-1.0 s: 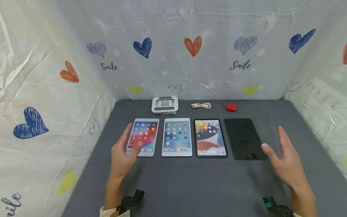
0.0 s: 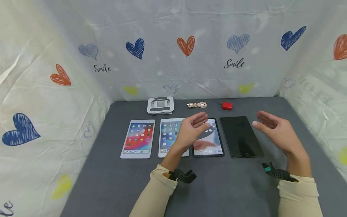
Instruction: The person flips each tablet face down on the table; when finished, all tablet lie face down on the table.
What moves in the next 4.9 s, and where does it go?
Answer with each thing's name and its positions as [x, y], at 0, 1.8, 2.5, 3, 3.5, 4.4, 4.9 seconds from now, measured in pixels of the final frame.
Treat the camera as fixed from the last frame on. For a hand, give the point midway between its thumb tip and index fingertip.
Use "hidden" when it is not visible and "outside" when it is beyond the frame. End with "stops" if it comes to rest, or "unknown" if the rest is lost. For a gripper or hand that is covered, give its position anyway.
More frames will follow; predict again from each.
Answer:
dark gray tablet with screen off: [241, 137] [255, 136] [252, 133] [240, 130] [229, 133] [243, 136] [247, 137]
left hand: [206, 119] [239, 135] [247, 116] [235, 110] [214, 111] [225, 117] [227, 123]
right hand: [256, 118] [266, 123] [263, 114] [241, 110] [239, 122] [256, 126] [260, 127]

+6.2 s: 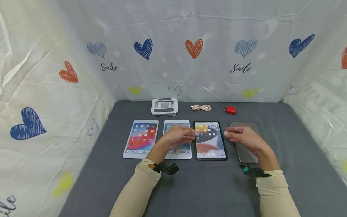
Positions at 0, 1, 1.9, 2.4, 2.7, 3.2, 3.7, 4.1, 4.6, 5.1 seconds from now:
silver tablet with black bezel: [210, 140] [223, 140] [227, 138] [222, 134] [218, 134] [211, 134] [205, 135] [202, 138] [204, 140] [213, 140]
left hand: [194, 132] [206, 134] [213, 120] [214, 111] [211, 110] [202, 111] [191, 112] [186, 116] [188, 120] [195, 123]
right hand: [224, 132] [234, 128] [239, 119] [228, 114] [221, 114] [215, 116] [216, 127] unknown

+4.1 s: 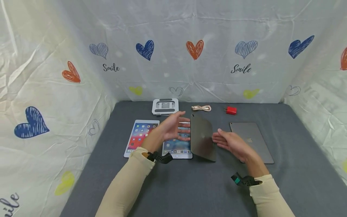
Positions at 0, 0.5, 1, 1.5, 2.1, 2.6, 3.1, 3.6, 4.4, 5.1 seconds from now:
silver tablet with black bezel: [202, 137] [205, 140] [214, 140] stops
white and gold tablet with blue wallpaper: [177, 139] [177, 139] [177, 139] [177, 139] [177, 139] [177, 139] [177, 139] [178, 137] [199, 138] [193, 136]
left hand: [187, 116] [188, 120] [196, 123] [195, 125] [171, 124] [157, 129] [159, 131] [161, 131] [170, 125] [186, 116]

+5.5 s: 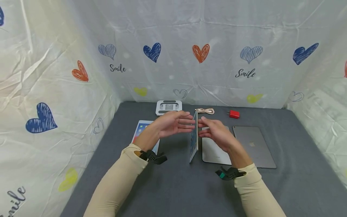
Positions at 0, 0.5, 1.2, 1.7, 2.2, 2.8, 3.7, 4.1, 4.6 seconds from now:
white and gold tablet with blue wallpaper: [194, 136] [187, 135] [180, 138] [179, 141] [183, 141] stops
left hand: [190, 115] [181, 115] [167, 119] [166, 125] [168, 128] [154, 124] [125, 128] [130, 131] [131, 131]
right hand: [198, 120] [190, 122] [191, 134] [192, 137] [195, 137] [185, 131] [158, 135] stops

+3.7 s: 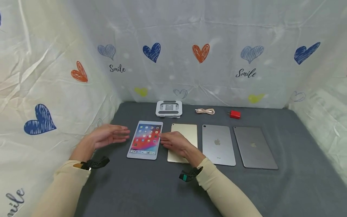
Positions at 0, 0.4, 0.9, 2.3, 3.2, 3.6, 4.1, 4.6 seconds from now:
white and gold tablet with red wallpaper: [145, 140] [145, 140] [147, 140] [165, 138] [156, 135] [152, 136] [148, 136] [145, 139]
left hand: [125, 129] [129, 131] [131, 132] [161, 123] [151, 117] [144, 116] [136, 117] [133, 123]
right hand: [158, 136] [158, 135] [160, 134] [176, 122] [161, 121] [160, 124] [161, 131] [162, 135]

